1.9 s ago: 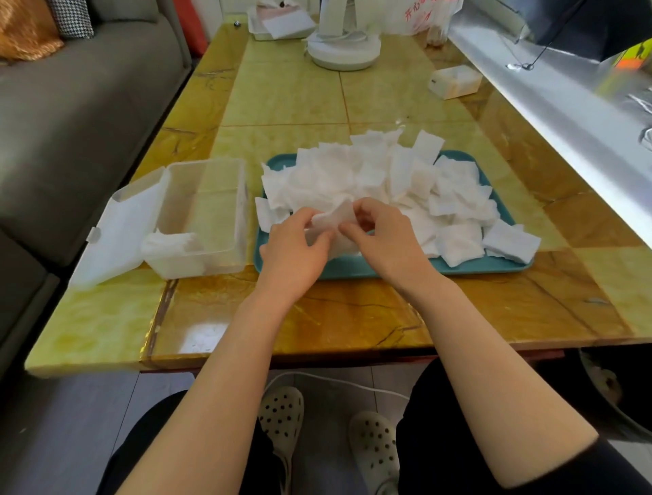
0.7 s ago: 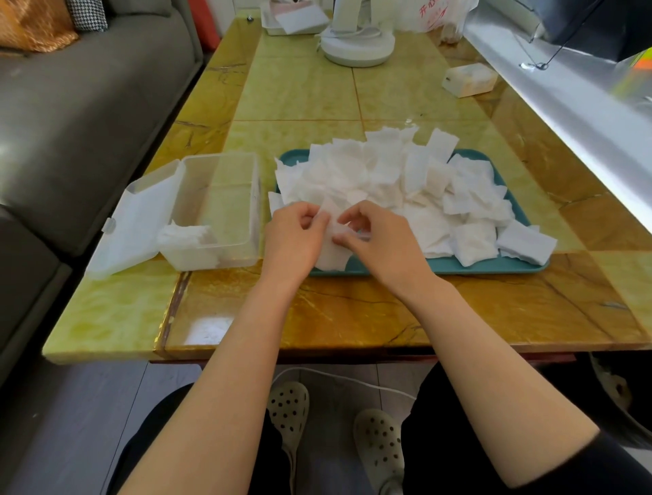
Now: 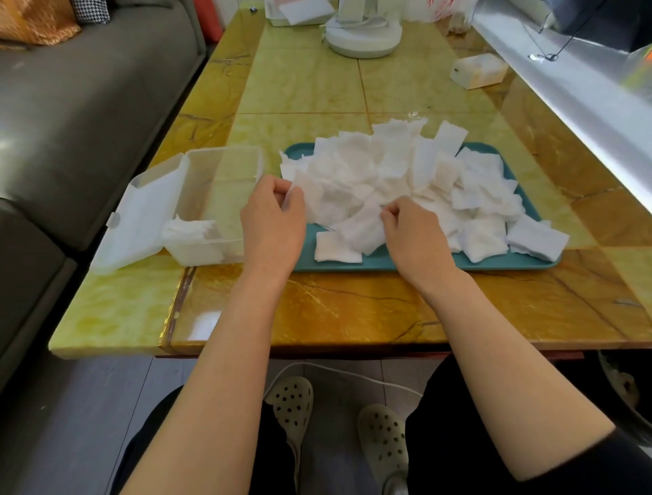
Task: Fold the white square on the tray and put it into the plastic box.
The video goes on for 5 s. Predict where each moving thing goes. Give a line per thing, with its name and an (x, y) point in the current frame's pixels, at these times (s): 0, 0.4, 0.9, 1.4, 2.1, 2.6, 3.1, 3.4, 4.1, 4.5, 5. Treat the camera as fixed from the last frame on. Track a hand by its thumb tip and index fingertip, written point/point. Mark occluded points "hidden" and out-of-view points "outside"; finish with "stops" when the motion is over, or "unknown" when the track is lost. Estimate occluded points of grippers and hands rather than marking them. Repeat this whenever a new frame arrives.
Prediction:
stack of white cotton squares: (297, 194) (310, 204) (312, 208) (318, 208) (342, 208) (344, 209) (342, 208) (337, 204) (343, 202) (339, 206) (352, 207)
white cotton square: (362, 229) (351, 227) (354, 210) (366, 206) (348, 209) hidden hidden hidden hidden hidden hidden
left hand: (291, 182)/(294, 188) (306, 188)/(312, 193) (300, 196)/(302, 200) (306, 193)/(310, 192) (324, 194)/(346, 196) (317, 189)/(337, 196) (314, 191)/(332, 199) (307, 190)/(328, 199) (327, 180)/(337, 200) (343, 208)/(338, 213) (348, 205)/(347, 193)
right hand: (385, 205)/(386, 210) (358, 217)/(366, 221) (372, 193)/(370, 209) (387, 199)/(375, 183) (360, 197)/(357, 201) (368, 193)/(372, 195) (366, 196)/(374, 193) (372, 181)/(369, 178) (354, 200)/(364, 191) (349, 204)/(347, 201) (365, 192)/(365, 196)

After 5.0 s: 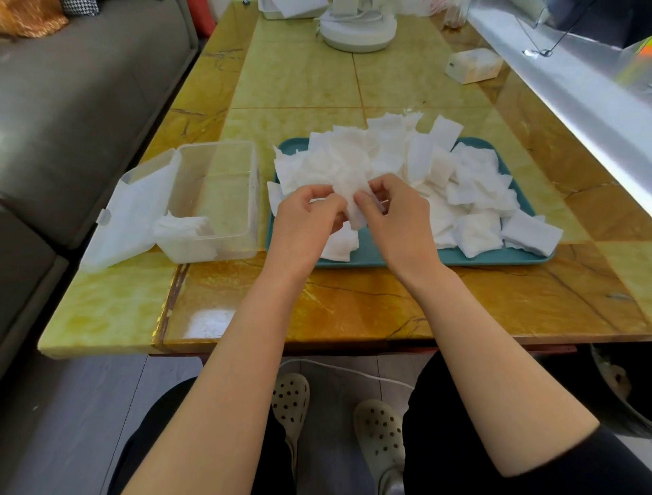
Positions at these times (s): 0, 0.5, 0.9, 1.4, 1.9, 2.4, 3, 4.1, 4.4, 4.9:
stack of white cotton squares: (346, 202) (329, 199) (349, 203) (341, 202) (305, 188) (310, 191) (329, 200) (298, 201) (330, 206) (330, 205)
white cotton square: hidden hidden hidden hidden (336, 227) (339, 192) (331, 200) hidden hidden hidden
white cotton square: (337, 247) (337, 247) (337, 247) (337, 247) (337, 247) (337, 247) (337, 247) (340, 203) (334, 207) hidden
left hand: (343, 200)/(342, 188) (307, 191)/(316, 194) (327, 192)/(336, 198) (341, 184)/(348, 192) (302, 182)/(304, 186) (318, 188)/(321, 200) (333, 187)/(334, 200) (296, 203)/(297, 202) (334, 193)/(335, 205) (314, 178)/(325, 202)
right hand: (360, 187)/(360, 191) (365, 176)/(365, 177) (355, 193)/(357, 190) (351, 186)/(352, 196) (333, 217)/(355, 239) (346, 180)/(344, 184) (334, 190)/(340, 195) (328, 204)/(347, 184) (328, 187)/(338, 185) (337, 189)/(340, 202)

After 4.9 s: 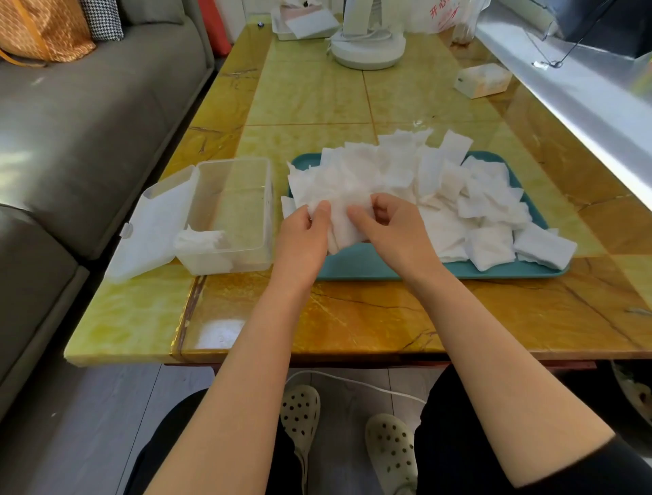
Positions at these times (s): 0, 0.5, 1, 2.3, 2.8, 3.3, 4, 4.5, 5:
stack of white cotton squares: (342, 219) (339, 220) (317, 229) (198, 236) (204, 228) stops
stack of white cotton squares: hidden hidden hidden hidden hidden (334, 232) (345, 222) (311, 201) (298, 195)
white cotton square: hidden hidden hidden hidden hidden hidden hidden (349, 213) (354, 184)
left hand: (327, 194)/(337, 216) (314, 187)/(346, 204) (311, 232)/(313, 230) (186, 245)/(190, 237) (274, 251)/(293, 222) (315, 249)/(318, 247) (347, 226)/(332, 198) (307, 200)/(312, 198) (294, 194)/(294, 191)
right hand: (350, 204)/(352, 216) (340, 211)/(338, 215) (310, 244)/(307, 216) (199, 225)/(215, 239) (308, 211)/(304, 207) (343, 240)/(348, 236) (349, 220)/(354, 221) (347, 221)/(350, 203) (363, 183)/(360, 186)

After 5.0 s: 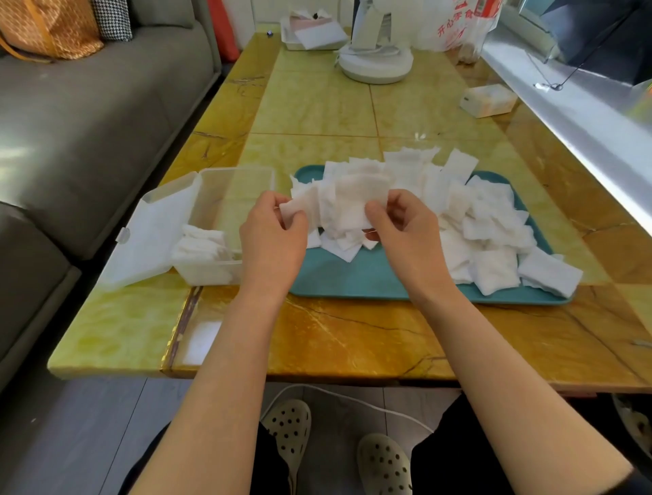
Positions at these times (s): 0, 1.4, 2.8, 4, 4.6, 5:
stack of white cotton squares: (302, 209) (299, 200) (328, 231) (354, 233) (343, 230) (366, 236)
white cotton square: hidden hidden hidden (436, 246) (431, 226) (387, 256)
left hand: (298, 208)/(298, 206) (294, 196)/(294, 205) (334, 228)/(344, 225) (352, 225)/(341, 242) (336, 220)/(328, 237) (374, 238)/(380, 242)
right hand: (369, 201)/(365, 204) (338, 244)/(331, 229) (343, 227)/(349, 227) (445, 244)/(446, 245) (429, 211)/(429, 217) (385, 231)/(386, 233)

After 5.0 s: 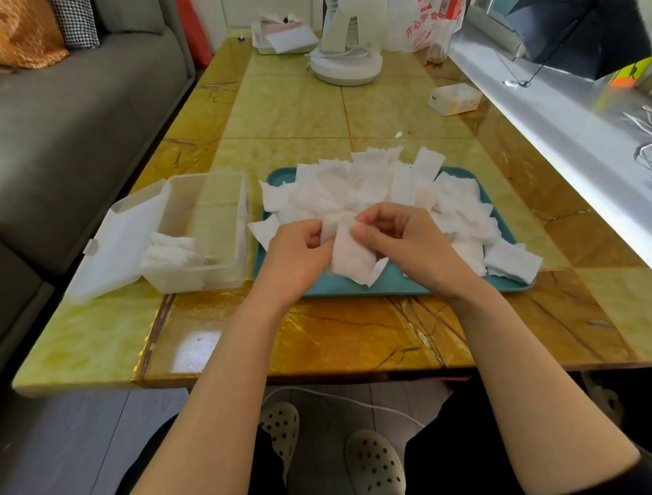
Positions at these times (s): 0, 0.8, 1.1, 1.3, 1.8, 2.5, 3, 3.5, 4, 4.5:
stack of white cotton squares: (334, 235) (343, 245) (335, 228) (345, 224) (367, 224) (402, 263) (387, 259) (361, 261) (321, 254) (336, 239)
white cotton square: (377, 270) (377, 270) (366, 266) (370, 274) (404, 242) hidden hidden hidden hidden hidden
left hand: (341, 236)/(348, 240) (343, 241)/(349, 242) (332, 221)/(320, 235) (344, 218)/(325, 235) (379, 231)/(367, 241) (398, 240)/(417, 260) (388, 241)/(400, 251) (359, 250)/(368, 239) (322, 243)/(330, 233) (335, 230)/(338, 236)
right hand: (351, 229)/(351, 230) (364, 215)/(357, 217) (369, 261)/(373, 237) (371, 256)/(373, 253) (398, 230)/(410, 212) (407, 236)/(423, 215) (392, 232)/(405, 210) (390, 234)/(396, 215) (392, 259)/(412, 233) (399, 231)/(408, 230)

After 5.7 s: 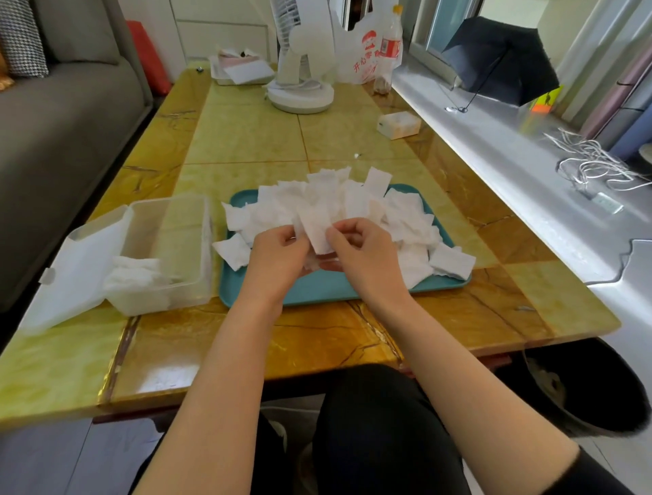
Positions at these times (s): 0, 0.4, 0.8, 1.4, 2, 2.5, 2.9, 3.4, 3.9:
stack of white cotton squares: (313, 240) (314, 234) (308, 242) (297, 252) (300, 262) (223, 237) (158, 219) (127, 266) (132, 249)
white cotton square: hidden hidden (375, 259) (362, 245) (301, 262) hidden hidden hidden hidden
left hand: (316, 229)/(327, 233) (301, 200)/(326, 224) (314, 233)/(313, 231) (303, 244)/(303, 240) (279, 234)/(304, 238) (231, 246)/(231, 239) (129, 281)/(109, 255) (134, 278)/(109, 257) (125, 277)/(109, 246)
right hand: (331, 229)/(328, 229) (329, 224)/(330, 225) (386, 249)/(400, 243) (367, 238)/(378, 221) (299, 244)/(303, 229) (223, 245)/(219, 220) (163, 216)/(169, 209) (121, 274)/(135, 269) (138, 239)/(141, 213)

